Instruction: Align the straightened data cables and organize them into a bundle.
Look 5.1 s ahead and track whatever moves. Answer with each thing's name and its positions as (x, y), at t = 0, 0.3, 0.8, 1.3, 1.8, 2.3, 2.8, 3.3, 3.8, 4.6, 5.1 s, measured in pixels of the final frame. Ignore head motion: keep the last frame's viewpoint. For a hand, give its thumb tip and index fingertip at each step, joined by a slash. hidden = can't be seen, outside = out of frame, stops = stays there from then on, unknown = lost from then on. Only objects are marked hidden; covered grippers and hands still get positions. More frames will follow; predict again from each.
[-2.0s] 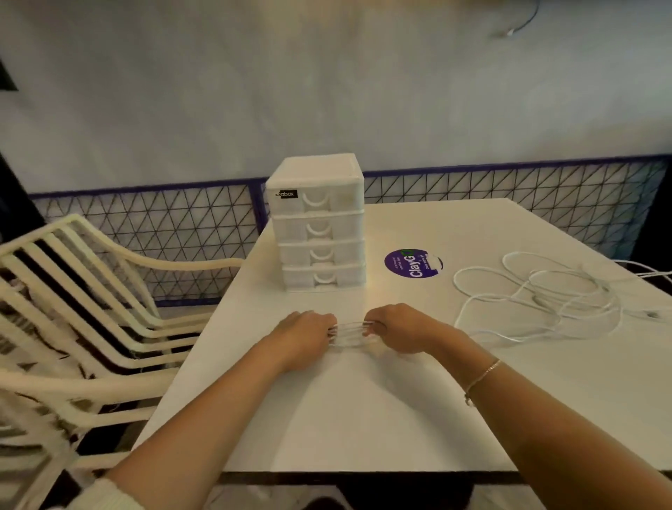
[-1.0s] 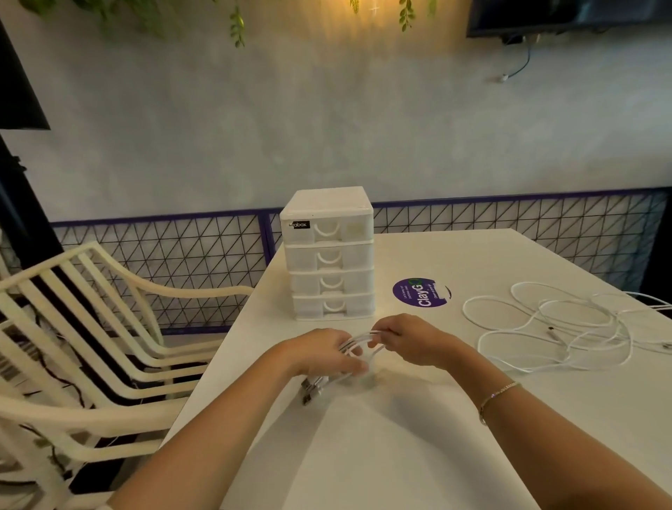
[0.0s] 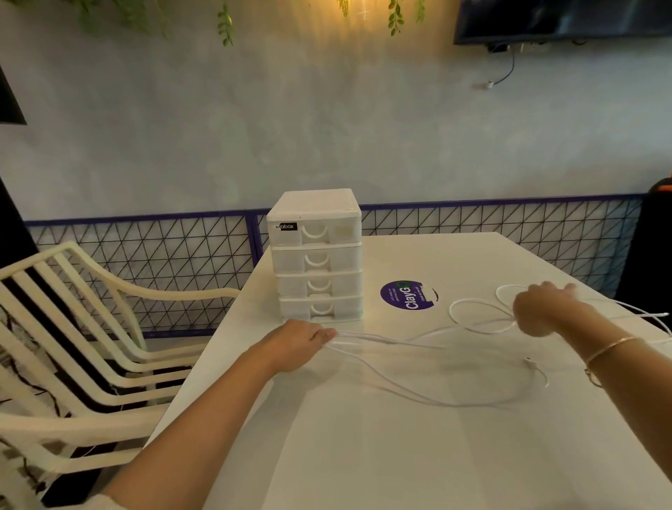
bundle of white data cables: (388, 341) (359, 350) (352, 341) (347, 347) (337, 352) (336, 347) (343, 349) (346, 327) (374, 343) (357, 330) (362, 338)
left hand: (332, 326)/(315, 351) (343, 328)/(331, 354) (351, 337)/(338, 362) (344, 347)/(334, 362) (312, 354)/(309, 358) (314, 327)/(311, 343) (309, 328)/(296, 350) (344, 311)/(345, 337) (316, 327)/(308, 348) (349, 338)/(337, 360) (350, 349)/(338, 369)
right hand: (528, 314)/(521, 309) (346, 323)/(344, 340) (351, 324)/(349, 340) (353, 333)/(360, 356) (354, 342)/(360, 363) (355, 335)/(358, 355) (365, 341)/(370, 359) (349, 321)/(349, 333) (485, 334)/(481, 348) (361, 315)/(368, 334) (366, 316)/(371, 333)

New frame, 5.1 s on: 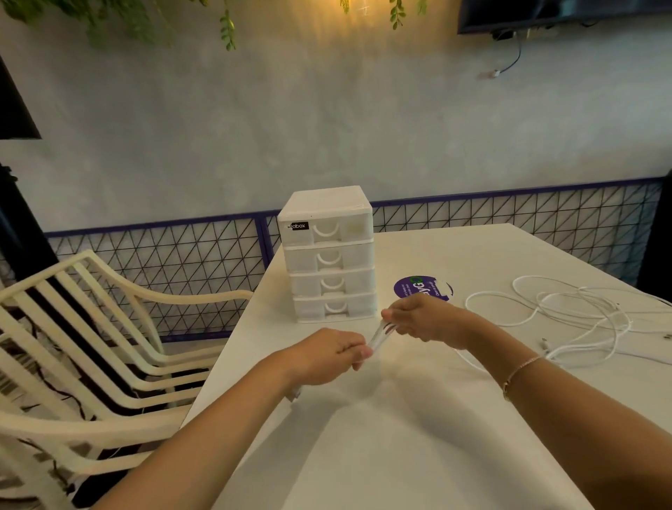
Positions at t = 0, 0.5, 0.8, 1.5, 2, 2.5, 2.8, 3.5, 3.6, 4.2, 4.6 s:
bundle of white data cables: (379, 334) (387, 341) (408, 333) (364, 345) (362, 327) (362, 341) (356, 354) (356, 344) (352, 344) (390, 355) (402, 352)
left hand: (367, 345)/(357, 366) (348, 333)/(336, 352) (359, 334)/(347, 352) (341, 325)/(336, 339) (358, 330)/(346, 355) (334, 344)/(332, 362) (320, 354)/(322, 370) (319, 360)/(311, 368) (313, 366)/(311, 370) (358, 344)/(344, 367) (345, 340)/(331, 363)
right hand: (382, 312)/(388, 329) (420, 338)/(421, 354) (460, 326)/(462, 339) (359, 330)/(364, 352) (362, 310)/(363, 327) (379, 327)/(387, 346) (374, 344)/(389, 361) (377, 327)/(388, 348) (371, 328)/(382, 349) (424, 357)/(422, 360) (470, 329)/(460, 327)

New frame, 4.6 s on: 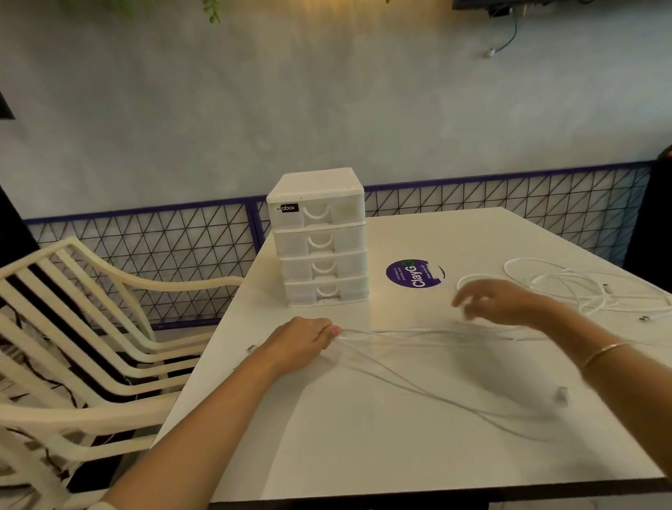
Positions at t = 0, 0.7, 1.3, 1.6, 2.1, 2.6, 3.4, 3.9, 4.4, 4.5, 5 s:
bundle of white data cables: (394, 334) (374, 346) (370, 341) (364, 338) (372, 326) (372, 328) (374, 335) (363, 328) (379, 329) (378, 329) (384, 333)
left hand: (337, 323)/(323, 346) (350, 323)/(338, 347) (352, 319)/(337, 341) (334, 311)/(328, 328) (357, 338)/(335, 355) (353, 337)/(335, 358) (362, 324)/(352, 343) (360, 309)/(347, 323) (361, 327)/(357, 348) (355, 328)/(350, 352) (356, 331)/(343, 354)
right hand: (462, 311)/(452, 309) (375, 340)/(364, 353) (368, 346)/(368, 348) (374, 345)/(373, 369) (382, 300)/(388, 321) (387, 305)/(393, 328) (375, 322)/(376, 349) (370, 319)/(380, 339) (390, 312)/(398, 330) (394, 312)/(398, 330) (398, 312)/(406, 331)

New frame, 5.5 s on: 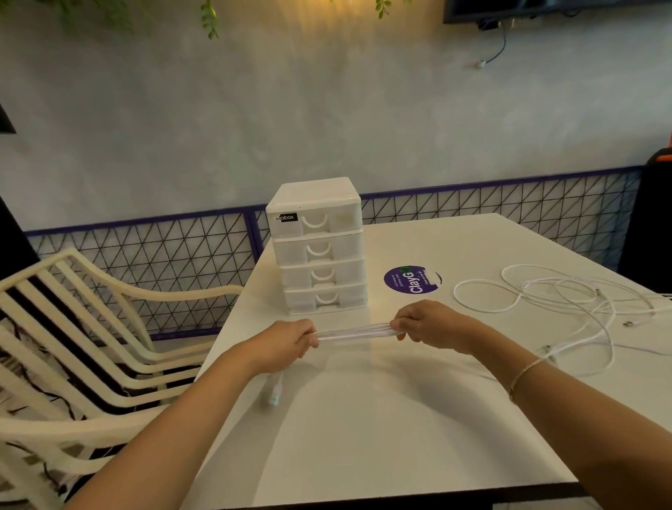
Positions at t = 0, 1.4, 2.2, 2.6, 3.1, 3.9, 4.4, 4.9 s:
bundle of white data cables: (362, 332) (377, 342) (370, 335) (359, 326) (367, 313) (375, 325) (372, 328) (380, 329)
left hand: (313, 333)/(314, 348) (365, 324)/(359, 349) (361, 326)/(352, 350) (324, 325)/(329, 341) (365, 306)/(376, 319) (356, 312)/(361, 328) (353, 326)/(353, 344) (371, 321)/(362, 346)
right hand: (389, 321)/(396, 340) (372, 329)/(376, 351) (377, 324)/(393, 345) (381, 307)/(394, 329) (366, 297)/(376, 316) (388, 322)/(396, 349) (381, 322)/(391, 340) (380, 321)/(384, 340)

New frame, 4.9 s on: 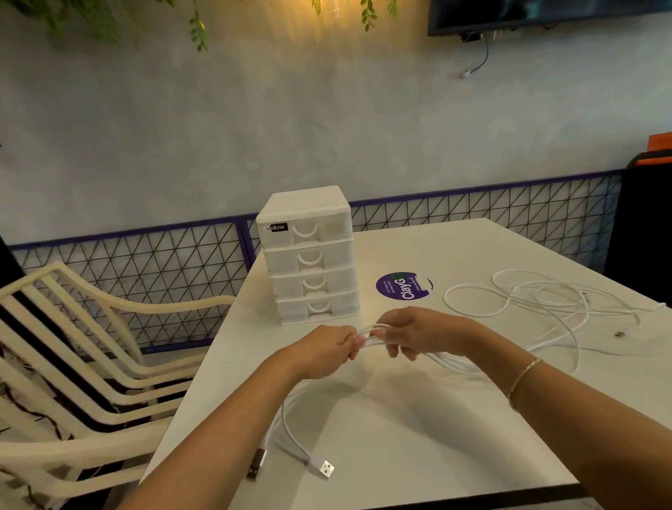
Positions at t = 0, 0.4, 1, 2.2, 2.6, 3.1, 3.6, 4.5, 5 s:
bundle of white data cables: (372, 336) (366, 342) (365, 341) (365, 338) (358, 343) (350, 338) (327, 359) (355, 360) (362, 361)
left hand: (363, 329)/(355, 355) (364, 327)/(363, 350) (355, 330)/(349, 350) (351, 327)/(355, 345) (343, 330)/(342, 351) (293, 338)/(292, 354) (221, 354)/(231, 344) (348, 338)/(341, 352) (353, 340)/(344, 356)
right hand: (371, 329)/(376, 348) (366, 331)/(380, 359) (369, 336)/(376, 357) (372, 329)/(382, 354) (368, 327)/(379, 352) (379, 318)/(386, 341) (350, 347)/(351, 360) (359, 350)/(366, 370) (366, 352)/(377, 375)

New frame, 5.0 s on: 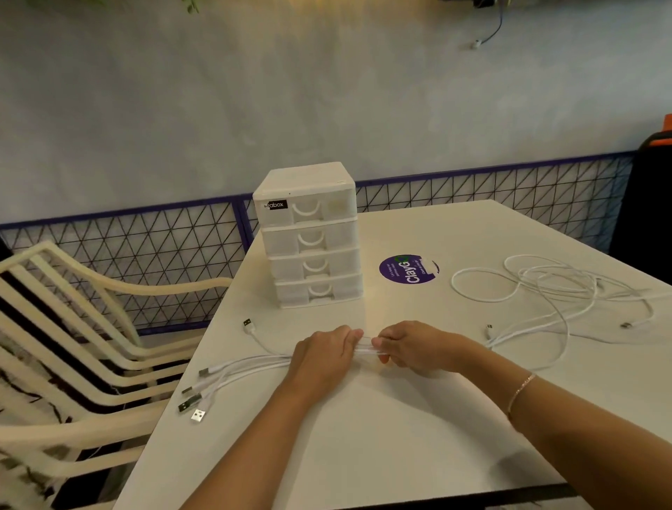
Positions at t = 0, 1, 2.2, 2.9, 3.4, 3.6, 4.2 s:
bundle of white data cables: (366, 347) (357, 331) (366, 336) (345, 342) (379, 330) (361, 335) (388, 329)
left hand: (357, 325)/(347, 342) (343, 310)/(331, 326) (354, 305)/(344, 325) (251, 313)/(245, 330) (367, 301)/(354, 323) (349, 293)/(341, 314) (347, 300)/(338, 322)
right hand: (371, 338)/(382, 362) (363, 317)/(378, 346) (367, 304)/(380, 328) (359, 311)/(369, 324) (381, 299)/(402, 326) (364, 318)/(389, 339) (415, 303)/(440, 323)

